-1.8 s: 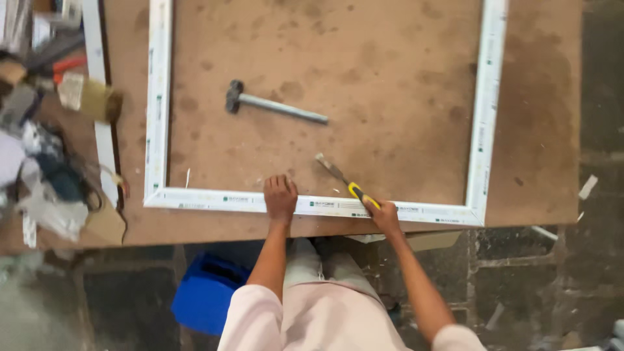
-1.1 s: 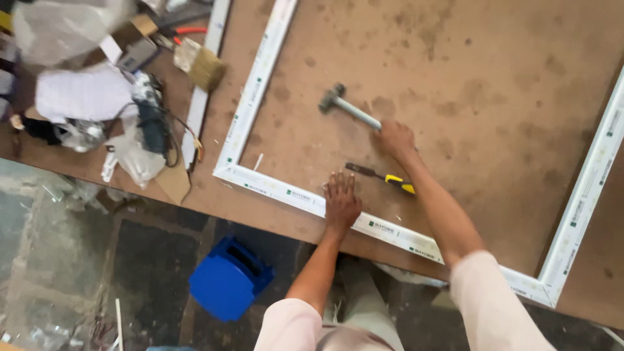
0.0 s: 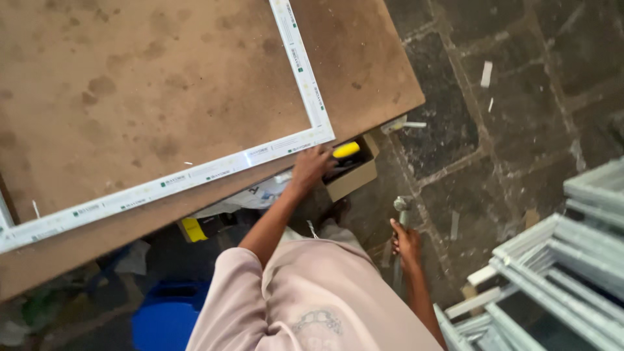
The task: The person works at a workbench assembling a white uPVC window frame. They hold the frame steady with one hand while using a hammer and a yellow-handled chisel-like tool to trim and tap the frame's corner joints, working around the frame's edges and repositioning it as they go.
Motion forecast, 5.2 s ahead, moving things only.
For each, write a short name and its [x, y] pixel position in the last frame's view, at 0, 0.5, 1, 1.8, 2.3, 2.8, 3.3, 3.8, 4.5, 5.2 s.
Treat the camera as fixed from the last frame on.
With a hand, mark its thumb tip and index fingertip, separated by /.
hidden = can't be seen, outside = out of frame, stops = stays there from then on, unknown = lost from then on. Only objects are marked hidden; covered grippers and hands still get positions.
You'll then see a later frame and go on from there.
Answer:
hammer with grey metal handle: [402, 239] [421, 162] [389, 74] [376, 66] [389, 55] [385, 54] [384, 56] [387, 59] [382, 54] [374, 64]
yellow-handled chisel: [330, 156] [368, 161] [349, 103] [328, 101] [325, 103] [325, 103] [324, 103] [323, 103] [324, 105] [317, 109]
large white uPVC window frame: [195, 176] [195, 176] [195, 176] [322, 130] [321, 125] [323, 128] [323, 129] [322, 129] [323, 128] [317, 137]
left hand: [333, 164]/[331, 148] [379, 166]/[381, 149] [364, 102]/[354, 84] [341, 95]/[319, 81] [338, 95]/[317, 83] [338, 94]/[316, 82] [338, 93]/[315, 80] [337, 94]/[314, 84] [337, 95]/[314, 86] [331, 99]/[308, 91]
right hand: [393, 220]/[396, 232] [405, 153]/[406, 159] [372, 75]/[377, 79] [361, 63]/[365, 70] [375, 38]/[376, 53] [368, 36]/[374, 53] [366, 39]/[374, 56] [369, 42]/[373, 60] [369, 36]/[367, 54] [357, 48]/[360, 63]

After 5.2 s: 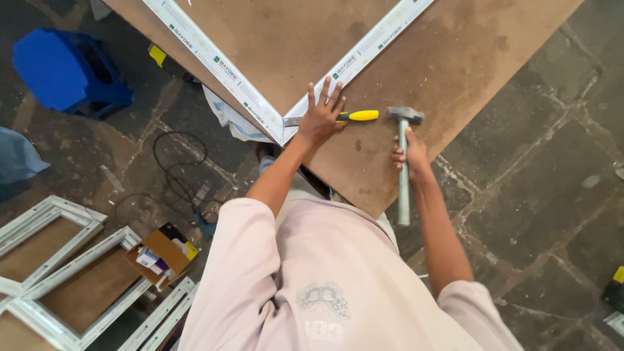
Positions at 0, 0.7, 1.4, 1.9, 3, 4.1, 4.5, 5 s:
hammer with grey metal handle: [404, 154] [409, 170] [416, 171] [405, 186] [405, 201] [384, 196] [380, 179] [393, 178]
yellow-handled chisel: [331, 118] [332, 127] [327, 125] [325, 132] [326, 134] [320, 135] [317, 132] [314, 130]
large white uPVC window frame: [283, 130] [281, 130] [276, 128] [275, 128] [269, 129] [270, 127] [266, 126] [263, 124]
left hand: [348, 127]/[344, 100] [348, 134]/[344, 108] [341, 136]/[340, 109] [338, 143]/[338, 115] [336, 144]/[335, 116] [332, 144]/[328, 122] [330, 142]/[319, 126] [326, 139]/[313, 123]
right hand: [412, 129]/[399, 140] [421, 149]/[405, 155] [425, 146]/[411, 156] [414, 163]/[401, 171] [416, 178]/[401, 186] [394, 175]/[381, 182] [386, 158]/[373, 167] [406, 157]/[392, 164]

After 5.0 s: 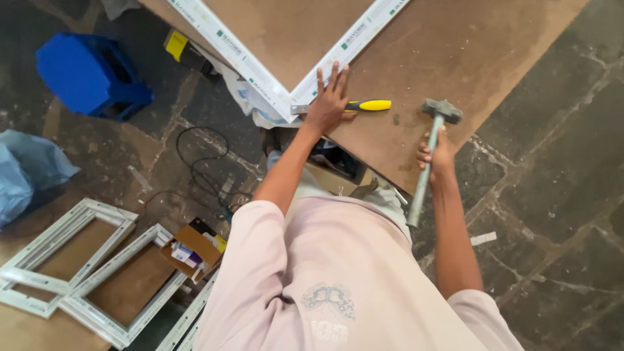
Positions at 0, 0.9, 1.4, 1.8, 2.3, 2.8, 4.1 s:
hammer with grey metal handle: [430, 151] [409, 156] [415, 152] [416, 175] [394, 164] [394, 154] [380, 168]
yellow-handled chisel: [342, 107] [342, 112] [332, 111] [331, 115] [327, 119] [324, 116] [311, 116]
large white uPVC window frame: [290, 106] [289, 107] [279, 107] [279, 107] [275, 109] [271, 107] [260, 107]
left hand: [355, 117]/[340, 100] [352, 121]/[340, 105] [343, 122]/[330, 106] [342, 126]/[329, 112] [339, 128]/[327, 114] [334, 126]/[321, 112] [323, 127]/[310, 112]
right hand: [444, 127]/[427, 136] [427, 135]/[413, 143] [420, 127]/[409, 139] [427, 150]/[414, 159] [403, 139]/[390, 149] [406, 134]/[393, 144] [389, 141]/[377, 149]

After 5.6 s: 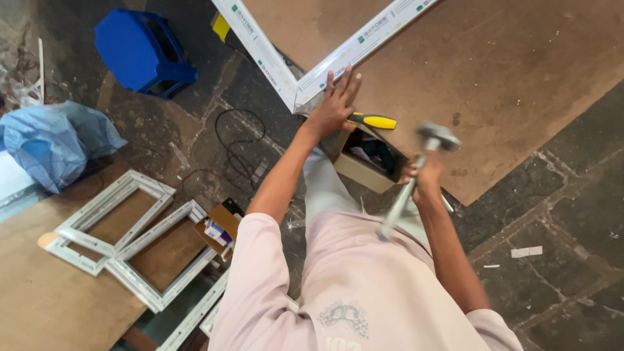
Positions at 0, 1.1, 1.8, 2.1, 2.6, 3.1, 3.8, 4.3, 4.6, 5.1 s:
hammer with grey metal handle: [416, 172] [426, 179] [421, 172] [415, 174] [397, 173] [394, 168] [393, 196] [403, 198] [398, 200] [401, 194]
yellow-handled chisel: [347, 116] [341, 107] [343, 110] [345, 114] [344, 110] [337, 113] [295, 116] [281, 92] [286, 93] [281, 86]
large white uPVC window frame: [295, 97] [287, 96] [289, 97] [291, 100] [291, 96] [286, 96] [284, 95] [284, 90] [288, 91] [281, 91]
left hand: [351, 128]/[345, 111] [348, 121]/[340, 103] [348, 124]/[340, 105] [349, 125]/[342, 107] [347, 121]/[342, 104] [342, 125]/[338, 106] [303, 121]/[294, 117] [288, 98]/[277, 96] [290, 101]/[277, 98] [284, 91]/[278, 91]
right hand: [432, 148]/[419, 156] [435, 149]/[421, 159] [439, 150]/[426, 155] [430, 151]/[415, 155] [408, 151]/[399, 157] [405, 145]/[394, 151] [399, 172]/[392, 182] [406, 174]/[400, 182] [401, 175]/[394, 184] [400, 170]/[396, 177]

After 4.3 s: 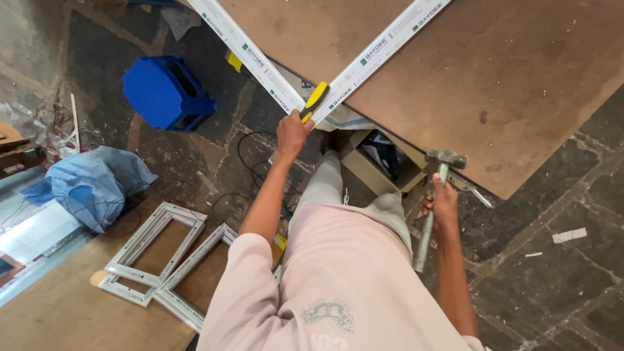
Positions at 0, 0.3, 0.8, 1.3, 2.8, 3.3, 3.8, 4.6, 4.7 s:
hammer with grey metal handle: [436, 199] [431, 201] [434, 197] [440, 195] [444, 155] [450, 155] [535, 190] outside outside
yellow-handled chisel: [303, 114] [308, 114] [302, 108] [311, 108] [294, 133] [333, 124] [407, 147] [449, 178] [445, 187]
large white uPVC window frame: [306, 112] [309, 112] [303, 114] [309, 113] [307, 118] [301, 118] [447, 149] [482, 185] [483, 186]
left hand: [311, 119]/[300, 118] [312, 121]/[300, 120] [306, 113]/[299, 113] [317, 109]/[305, 110] [300, 127]/[300, 129] [313, 130]/[306, 124] [426, 141]/[423, 142] [463, 173]/[459, 172] [458, 181]/[456, 177]
right hand: [436, 175]/[430, 184] [431, 177]/[425, 186] [429, 172]/[425, 178] [434, 172]/[430, 178] [447, 132]/[442, 141] [443, 135]/[439, 145] [500, 180]/[502, 190] outside outside

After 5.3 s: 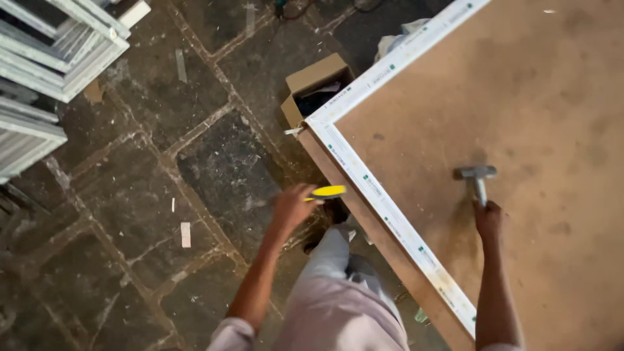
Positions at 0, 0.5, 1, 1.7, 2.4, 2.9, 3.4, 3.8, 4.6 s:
yellow-handled chisel: [310, 197] [376, 152] [378, 145] [383, 150] [380, 151] [376, 150] [361, 141] [351, 148] [378, 147]
left hand: [321, 201]/[314, 185] [400, 169]/[394, 153] [384, 159]/[369, 137] [379, 166]/[368, 142] [378, 167]/[364, 142] [389, 175]/[377, 144] [385, 175]/[382, 138] [386, 173]/[375, 138] [392, 168]/[390, 146]
right hand: [469, 193]/[475, 205] [403, 163]/[398, 143] [404, 155]/[397, 139] [414, 162]/[404, 148] [408, 162]/[400, 149] [399, 160]/[392, 146] [384, 152]/[382, 144] [372, 170]/[366, 157] [405, 156]/[397, 145]

